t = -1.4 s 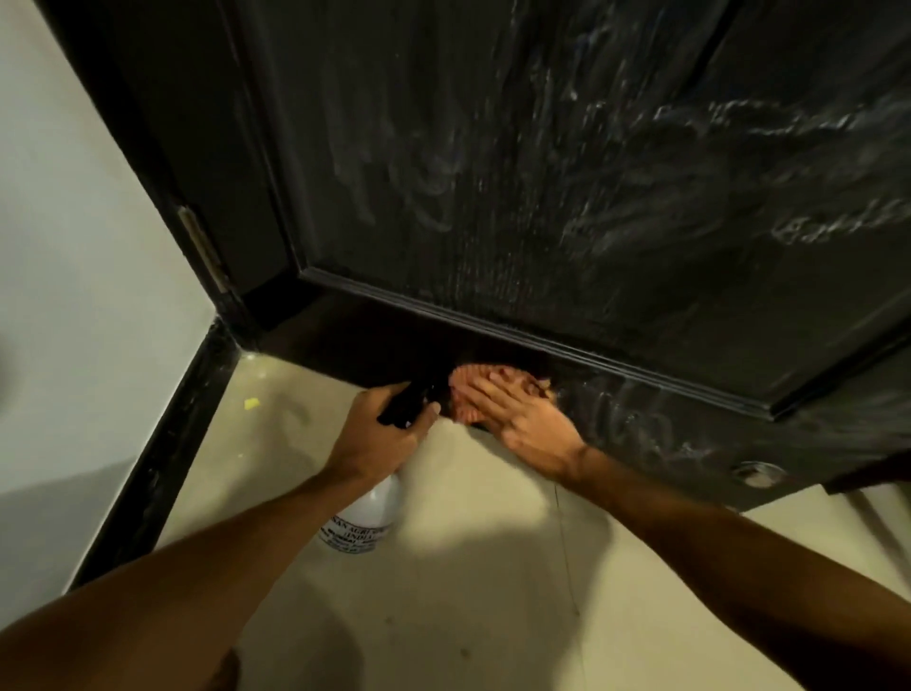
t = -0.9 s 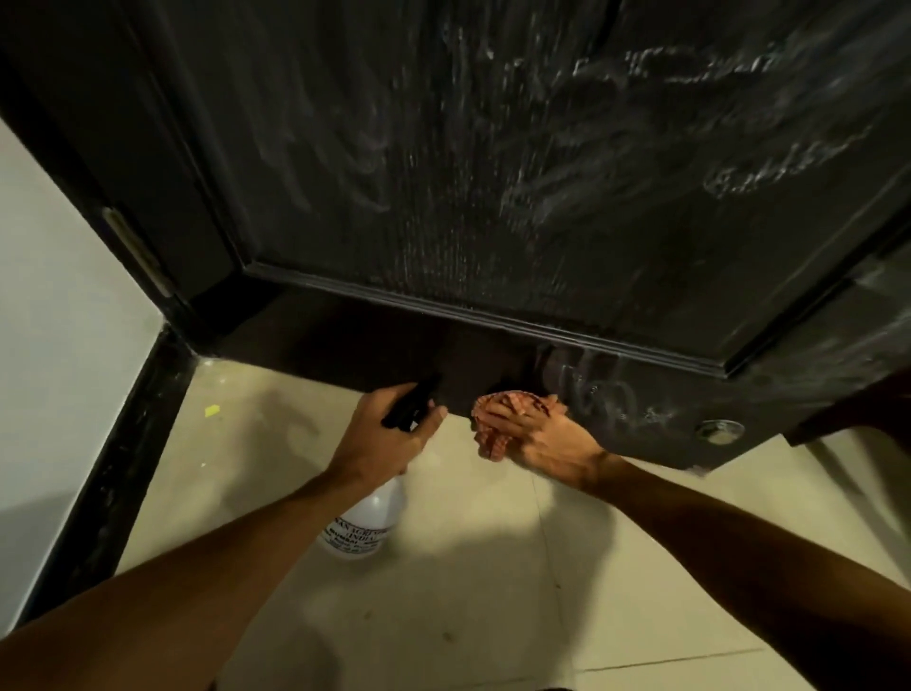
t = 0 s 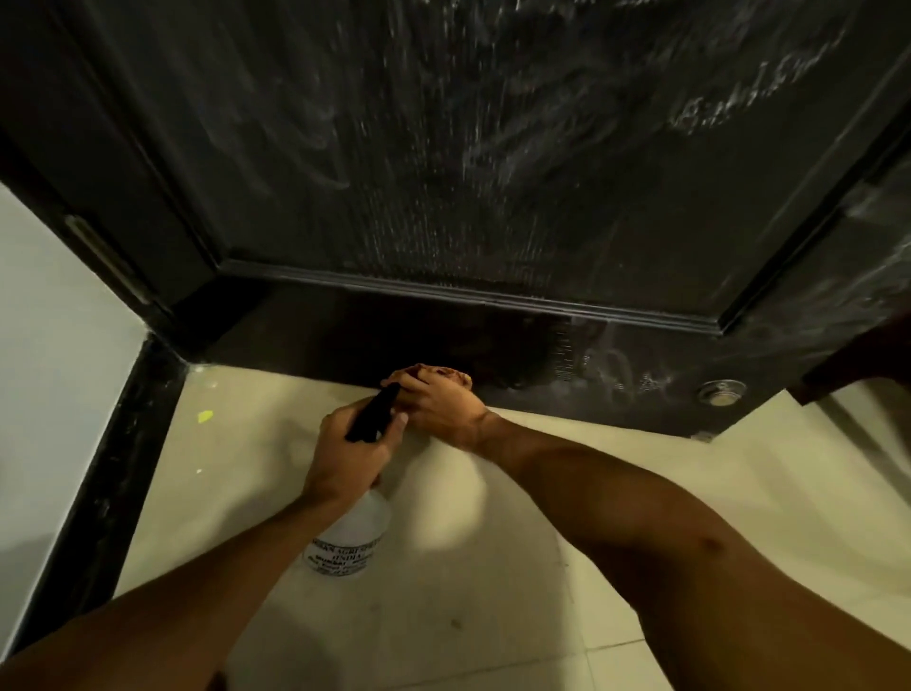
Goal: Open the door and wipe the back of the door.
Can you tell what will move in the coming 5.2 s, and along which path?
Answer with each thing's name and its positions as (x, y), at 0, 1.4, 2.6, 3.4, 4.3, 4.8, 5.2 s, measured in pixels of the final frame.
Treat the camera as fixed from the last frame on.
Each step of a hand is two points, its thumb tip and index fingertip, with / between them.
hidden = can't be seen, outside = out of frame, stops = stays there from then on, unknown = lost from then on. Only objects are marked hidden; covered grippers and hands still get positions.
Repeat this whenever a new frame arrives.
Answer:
white spray bottle with black trigger: (352, 514) (465, 466) (567, 476) (558, 469) (468, 483) (486, 487) (509, 484)
red-orange checked cloth: (431, 379) (601, 361) (744, 411) (674, 341) (573, 379) (690, 409) (705, 415)
left hand: (401, 416)/(397, 413) (524, 376)/(520, 390) (645, 399)/(631, 419) (637, 387)/(617, 399) (520, 394)/(517, 398) (543, 406)/(537, 409) (561, 402)/(555, 408)
right hand: (422, 417)/(394, 406) (592, 370)/(626, 344) (746, 424)/(786, 401) (659, 369)/(674, 323) (548, 404)/(560, 372) (662, 434)/(687, 403) (690, 431)/(713, 407)

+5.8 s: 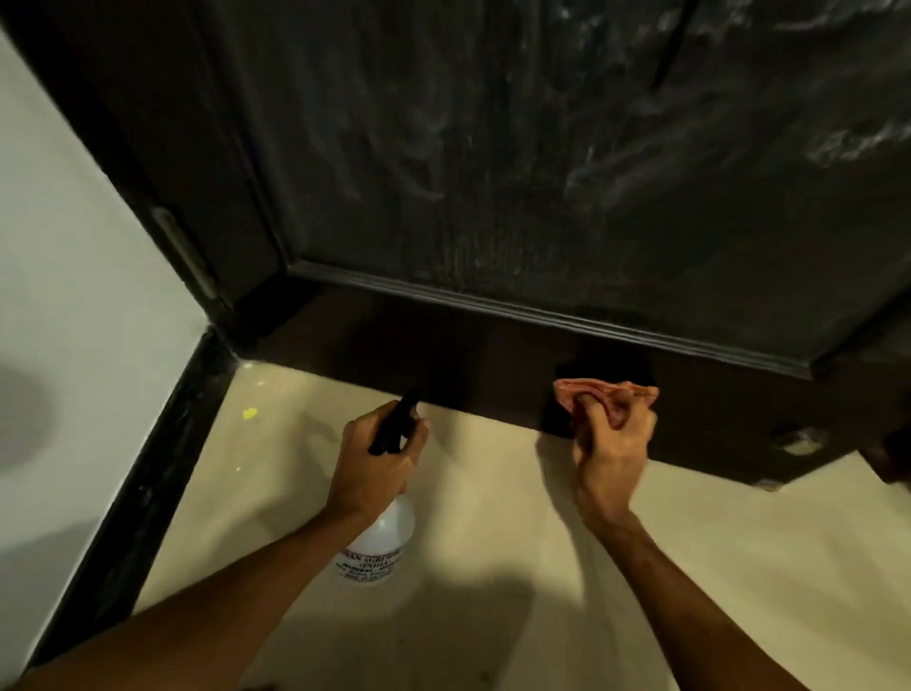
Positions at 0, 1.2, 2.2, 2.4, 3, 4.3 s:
white spray bottle with black trigger: (379, 520) (201, 488) (154, 323) (76, 242) outside hidden
red-orange checked cloth: (602, 399) (277, 298) (321, 112) outside hidden hidden
left hand: (420, 424)/(421, 426) (211, 376)/(208, 374) (175, 127)/(184, 153) outside/(108, 43) outside unknown
right hand: (586, 427)/(589, 395) (257, 331)/(241, 312) (312, 178)/(276, 155) outside unknown

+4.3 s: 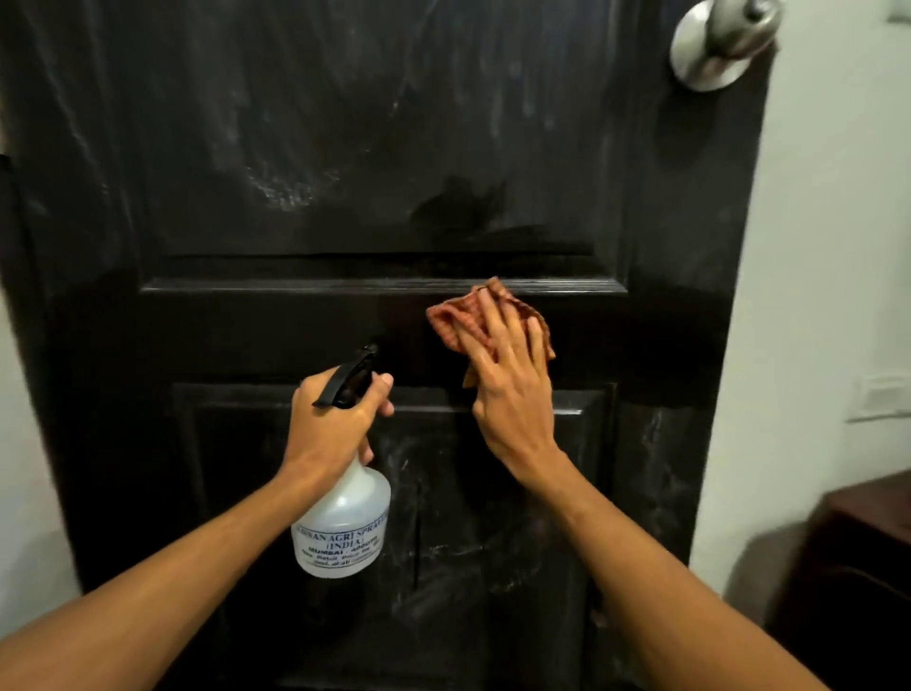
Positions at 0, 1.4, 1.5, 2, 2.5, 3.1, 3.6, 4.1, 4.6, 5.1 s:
white spray bottle with black trigger: (343, 499) (556, 684) outside outside outside outside outside (455, 672) (371, 616) (260, 611)
red-orange checked cloth: (487, 325) (658, 510) (654, 574) (647, 626) (679, 657) (659, 627) (606, 621) (535, 503) (533, 433) (426, 435)
left hand: (381, 376)/(382, 391) (611, 567)/(607, 590) (624, 595)/(617, 618) (614, 658)/(604, 678) (592, 685)/outside outside (535, 685)/outside (496, 549)/(493, 580) (412, 497)/(413, 517) (300, 490)/(300, 509)
right hand: (493, 378)/(466, 308) (650, 556)/(652, 507) (653, 619)/(650, 563) (647, 672)/(636, 617) outside/(667, 644) (644, 659)/(655, 618) (587, 643)/(605, 611) (533, 555)/(528, 505) (514, 482)/(516, 420) (406, 475)/(396, 414)

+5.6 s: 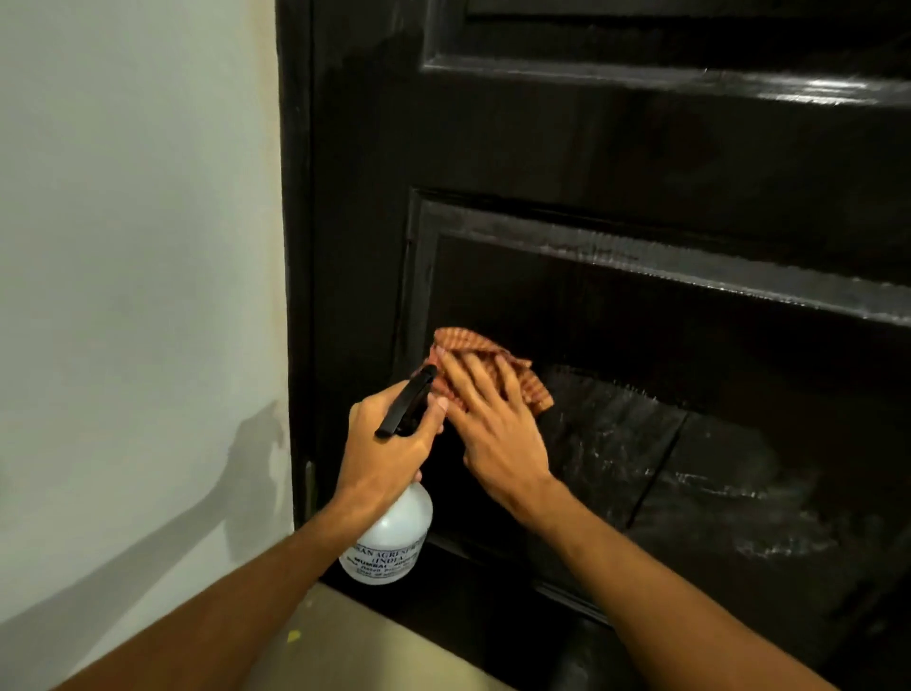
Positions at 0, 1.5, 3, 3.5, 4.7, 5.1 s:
white spray bottle with black trigger: (390, 514) (530, 624) (361, 650) (398, 674) outside outside
red-orange checked cloth: (484, 366) (733, 557) (462, 497) (510, 562) (814, 675) (813, 620)
left hand: (442, 401)/(441, 410) (599, 530)/(593, 540) (414, 535)/(408, 553) (465, 562)/(455, 581) (691, 640)/(679, 652) (701, 600)/(694, 615)
right hand: (469, 432)/(435, 374) (730, 630)/(740, 551) (467, 531)/(446, 489) (519, 592)/(488, 554) (794, 682)/(823, 657) (771, 650)/(815, 601)

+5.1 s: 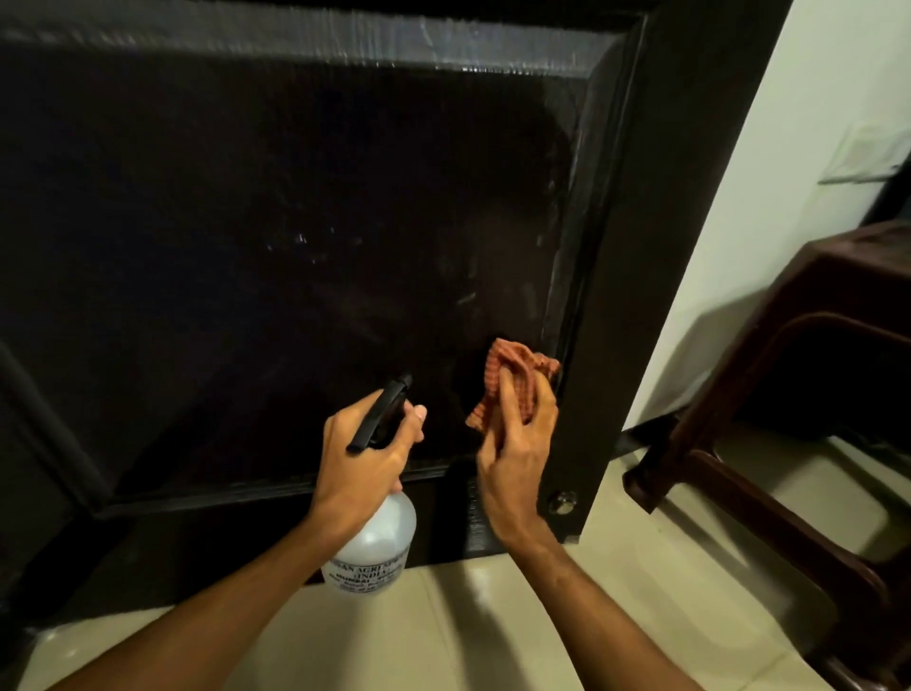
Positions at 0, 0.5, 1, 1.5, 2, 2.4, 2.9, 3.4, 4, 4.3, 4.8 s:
white spray bottle with black trigger: (372, 524) (410, 420) (396, 311) (191, 299) outside outside (125, 241) (399, 249) (472, 335) (472, 391) (467, 495)
red-orange checked cloth: (512, 379) (540, 253) (577, 50) (351, 22) outside outside outside (600, 37) (567, 161) (598, 98) (568, 251)
left hand: (417, 408)/(414, 424) (467, 284)/(466, 304) (453, 122)/(448, 164) (214, 97)/(219, 131) outside outside outside/(164, 34) (461, 56)/(455, 88) (534, 181)/(528, 204) (541, 254)/(525, 281) (521, 381)/(506, 402)
right hand: (493, 418)/(508, 362) (518, 301)/(536, 231) (552, 119)/(572, 16) (357, 114)/(341, 1) outside outside (374, 120)/outside (586, 105)/(598, 24) (550, 224)/(561, 155) (583, 148)/(594, 91) (541, 283)/(561, 249)

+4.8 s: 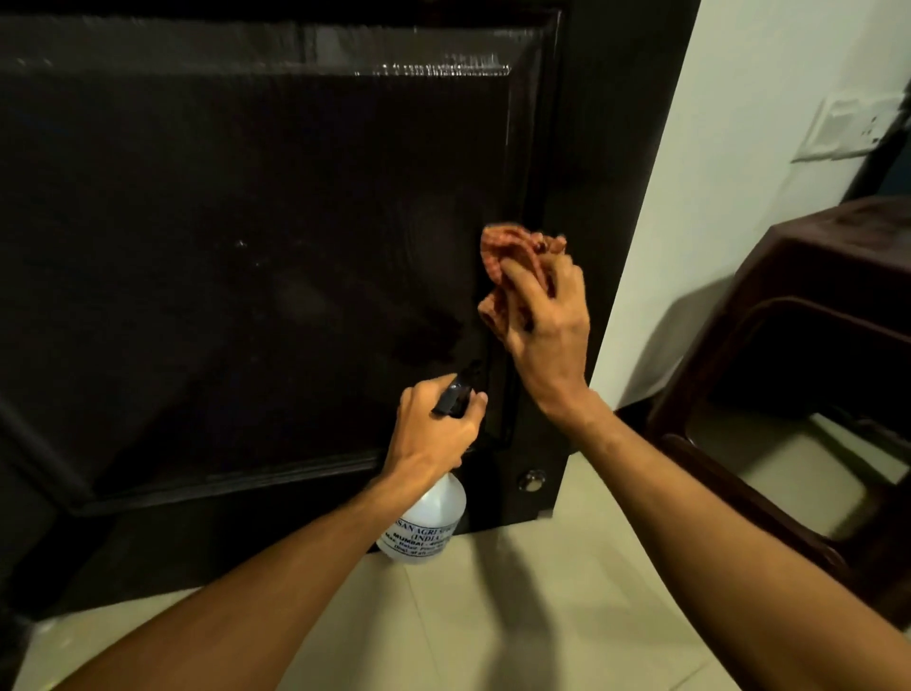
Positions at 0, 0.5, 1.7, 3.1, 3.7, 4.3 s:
white spray bottle with black trigger: (426, 503) (416, 544) (162, 675) outside outside outside
red-orange checked cloth: (517, 265) (499, 418) (288, 483) (50, 448) outside outside
left hand: (478, 391)/(464, 411) (462, 438)/(451, 455) (207, 535)/(204, 553) outside outside outside
right hand: (492, 297)/(511, 262) (484, 449)/(491, 419) (281, 506)/(277, 478) (65, 484)/(36, 452) outside outside

